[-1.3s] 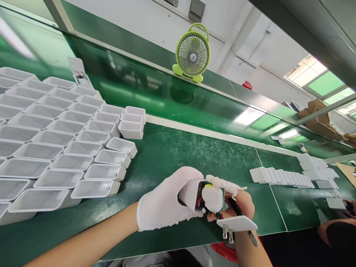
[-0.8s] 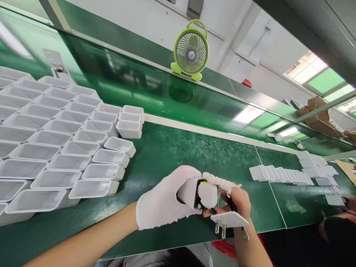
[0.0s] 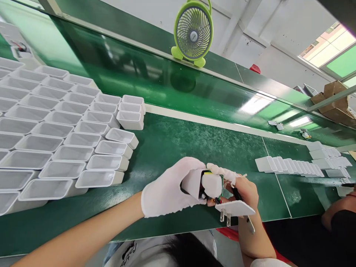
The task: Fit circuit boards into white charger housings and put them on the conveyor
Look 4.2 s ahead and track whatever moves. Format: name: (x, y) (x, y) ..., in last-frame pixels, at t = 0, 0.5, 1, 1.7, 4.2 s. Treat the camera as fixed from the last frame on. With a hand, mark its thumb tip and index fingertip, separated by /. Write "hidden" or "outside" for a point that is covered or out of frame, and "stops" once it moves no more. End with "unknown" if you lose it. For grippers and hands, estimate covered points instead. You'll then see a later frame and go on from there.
white charger housing: (192, 184) (193, 184) (195, 185) hidden (196, 105)
circuit board with white plug cover: (212, 185) (210, 185) (203, 185) hidden (198, 94)
black metal tweezers: (243, 208) (239, 203) (234, 206) (251, 165) (241, 113)
circuit board with white plug cover: (276, 125) (276, 125) (276, 125) (276, 125) (237, 111)
left hand: (207, 201)/(205, 171) (206, 201)/(205, 172) (197, 201)/(204, 167) unknown
right hand: (215, 192)/(226, 194) (214, 192)/(217, 185) (202, 202)/(207, 183) (266, 155)/(238, 158) (232, 119)/(236, 114)

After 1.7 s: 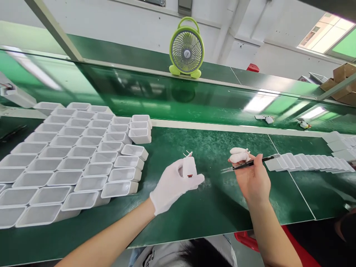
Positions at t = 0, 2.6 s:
black metal tweezers: (250, 163) (240, 113)
circuit board with white plug cover: (266, 119) (235, 113)
right hand: (263, 152)/(238, 158) (233, 120)/(236, 116)

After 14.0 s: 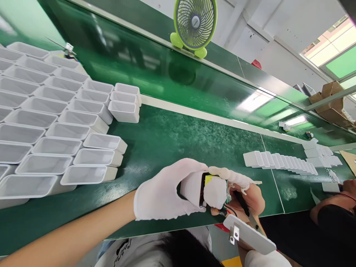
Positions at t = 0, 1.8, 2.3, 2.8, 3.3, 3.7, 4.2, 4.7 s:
black metal tweezers: hidden hidden (237, 206) (230, 184) (246, 172) (231, 202) (224, 210) (225, 209)
white charger housing: (192, 188) (192, 192) (196, 188) (216, 177) (190, 165) (187, 166) (188, 169) (201, 203)
circuit board with white plug cover: hidden hidden (203, 189) (210, 197) (194, 154) (189, 152) (189, 155) (215, 215)
left hand: (204, 207)/(206, 170) (203, 210)/(207, 173) (202, 209)/(201, 164) (201, 187)/(200, 179) (202, 172)/(187, 171) (197, 173)/(184, 169) (192, 175)/(184, 172) (198, 208)/(211, 184)

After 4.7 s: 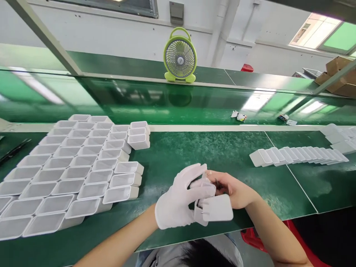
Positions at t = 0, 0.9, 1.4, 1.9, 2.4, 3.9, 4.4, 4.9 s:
black metal tweezers: (226, 206) (227, 204) (221, 181) (194, 115) (215, 113) (263, 204) (255, 210) (255, 209)
white charger housing: (201, 202) (202, 194) (206, 177) (189, 115) (112, 120) stops
circuit board with white plug cover: (208, 206) (202, 191) (206, 175) (188, 106) (108, 114) stops
white charger housing: (139, 141) (139, 141) (139, 141) (139, 141) (139, 141) (194, 190) (191, 192) (190, 191)
circuit board with white plug cover: (240, 116) (240, 116) (240, 116) (240, 116) (216, 114) (222, 191) (218, 191) (218, 190)
left hand: (208, 213)/(211, 186) (196, 193)/(205, 176) (194, 198)/(193, 162) (180, 154)/(172, 143) (166, 143)/(161, 135) (204, 200)/(200, 173) (201, 199)/(205, 175) (201, 201)/(204, 175)

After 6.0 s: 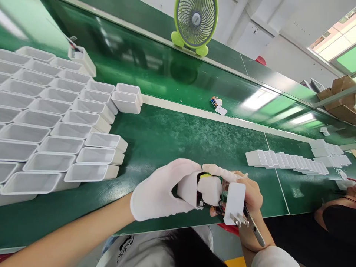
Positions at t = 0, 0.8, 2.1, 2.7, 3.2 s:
black metal tweezers: (252, 222) (247, 219) hidden (218, 226) hidden
white charger housing: (189, 189) (190, 188) (189, 189) (188, 190) (192, 199)
circuit board with white plug cover: (210, 189) (207, 190) hidden (202, 193) (199, 198)
left hand: (194, 197)/(203, 172) (193, 197)/(203, 169) (197, 203)/(201, 172) (197, 204)/(201, 171) (199, 207)/(206, 174)
right hand: (217, 198)/(225, 198) (214, 190)/(223, 196) unknown

